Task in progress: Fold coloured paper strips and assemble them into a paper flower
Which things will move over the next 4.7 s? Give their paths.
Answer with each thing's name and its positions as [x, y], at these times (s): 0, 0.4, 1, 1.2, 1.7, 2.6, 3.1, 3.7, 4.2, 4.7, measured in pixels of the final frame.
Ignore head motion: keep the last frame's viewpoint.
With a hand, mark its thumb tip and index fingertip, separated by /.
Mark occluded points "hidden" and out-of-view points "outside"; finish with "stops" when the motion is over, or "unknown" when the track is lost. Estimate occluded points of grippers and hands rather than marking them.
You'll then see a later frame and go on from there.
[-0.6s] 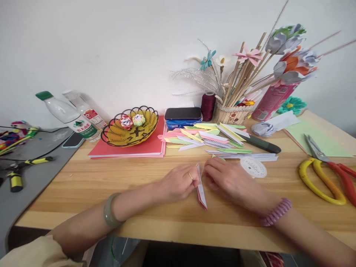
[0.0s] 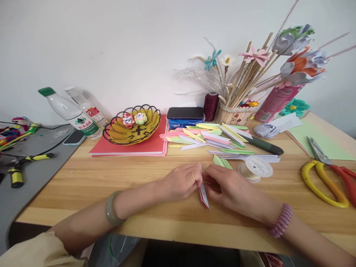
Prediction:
bundle of red and white folded paper strips: [202, 186] [201, 185] [200, 188] [200, 192] [198, 193] [198, 194] [198, 195] [203, 192] stops
left hand: [201, 180]/[198, 188] [200, 181]/[202, 184] [200, 185]/[196, 186] [200, 187]/[198, 190] [197, 188]/[196, 194] [196, 189]/[192, 195] [196, 192]/[191, 197] [202, 188]/[197, 194] [201, 192]/[195, 199] [205, 191]/[202, 187]
right hand: [210, 183]/[208, 187] [209, 183]/[208, 190] [209, 189]/[205, 193] [208, 190]/[202, 193] [206, 192]/[202, 195] [209, 196]/[204, 200] [210, 200]/[202, 199] [212, 194]/[209, 198] [213, 199]/[209, 199] [217, 195]/[212, 195]

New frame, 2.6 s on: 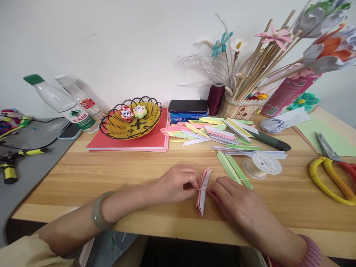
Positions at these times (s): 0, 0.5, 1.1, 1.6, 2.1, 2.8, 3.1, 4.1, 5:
left hand: [200, 187]/[196, 193] [201, 190]/[196, 195] [207, 186]/[202, 192] [206, 190]/[200, 197] [209, 188]/[206, 184] [208, 188]/[210, 190] [209, 186]/[210, 189] [206, 188]/[206, 185] [204, 187]/[204, 184]
right hand: [214, 193]/[209, 197] [215, 198]/[207, 196] [218, 192]/[214, 195] [219, 197]/[214, 196] [223, 193]/[217, 192] [214, 190]/[216, 199] [218, 187]/[208, 178] [213, 191]/[213, 196] [219, 197]/[206, 189]

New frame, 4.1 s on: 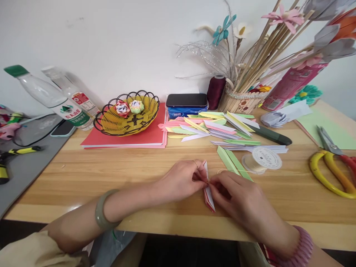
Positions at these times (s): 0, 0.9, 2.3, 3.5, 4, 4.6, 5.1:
right hand: [214, 187]/[214, 192] [220, 194]/[207, 185] [216, 192]/[210, 188] [213, 187]/[210, 190] [211, 184]/[210, 191] [208, 180]/[214, 192] [209, 184]/[214, 192]

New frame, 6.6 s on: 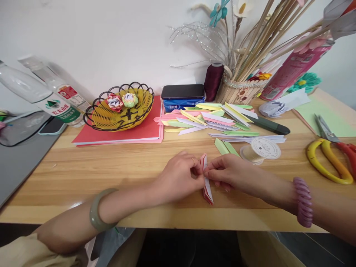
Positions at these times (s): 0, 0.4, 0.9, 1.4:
left hand: [201, 175]/[200, 179] [206, 180]/[199, 177] [195, 175]/[199, 177] [197, 174]/[197, 175]
right hand: [205, 175]/[216, 185] [204, 174]/[215, 185] [213, 176]/[215, 186] [215, 179]/[209, 184]

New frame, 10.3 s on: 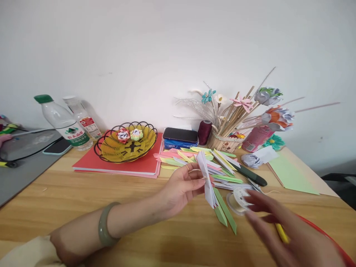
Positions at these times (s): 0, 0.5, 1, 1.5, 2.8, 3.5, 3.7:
bundle of red and white folded paper strips: [207, 179] [198, 169] [202, 180] [201, 187] [200, 187] [198, 184] [200, 189]
left hand: [210, 181]/[207, 168] [195, 175]/[199, 158] [199, 182]/[200, 175] [195, 188]/[196, 188] [194, 192]/[194, 183] [194, 190]/[198, 178] [195, 198]/[198, 182]
right hand: [251, 211]/[251, 192] [208, 177]/[201, 178] [204, 183]/[202, 179] [208, 190]/[206, 192] [205, 189]/[203, 191] [221, 193]/[203, 190] [217, 196]/[204, 196]

